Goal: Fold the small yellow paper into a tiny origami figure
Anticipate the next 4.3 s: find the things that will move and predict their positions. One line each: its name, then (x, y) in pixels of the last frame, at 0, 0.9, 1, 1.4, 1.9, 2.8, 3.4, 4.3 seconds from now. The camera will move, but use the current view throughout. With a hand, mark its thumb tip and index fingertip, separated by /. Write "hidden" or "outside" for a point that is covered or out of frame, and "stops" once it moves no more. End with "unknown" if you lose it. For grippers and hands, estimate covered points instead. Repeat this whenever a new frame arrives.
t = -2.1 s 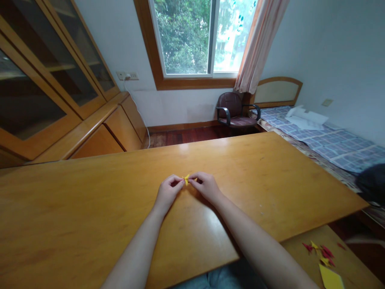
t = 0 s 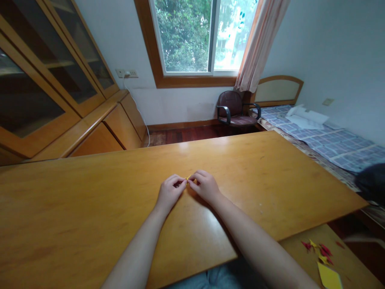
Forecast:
left hand: (186, 182)/(186, 185) (185, 181)/(187, 183) (185, 182)/(187, 183) (185, 182)/(187, 183) (185, 183)/(186, 187) (186, 184)/(190, 186) (185, 181)/(186, 183) (181, 177)/(181, 178)

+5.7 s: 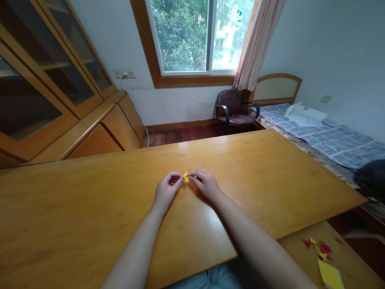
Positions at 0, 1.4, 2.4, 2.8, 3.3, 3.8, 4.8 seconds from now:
small yellow folded origami paper: (186, 177) (175, 170) (187, 176) (190, 177) stops
left hand: (183, 179)/(181, 178) (174, 174)/(173, 174) (185, 180)/(185, 181) (186, 182)/(186, 181) stops

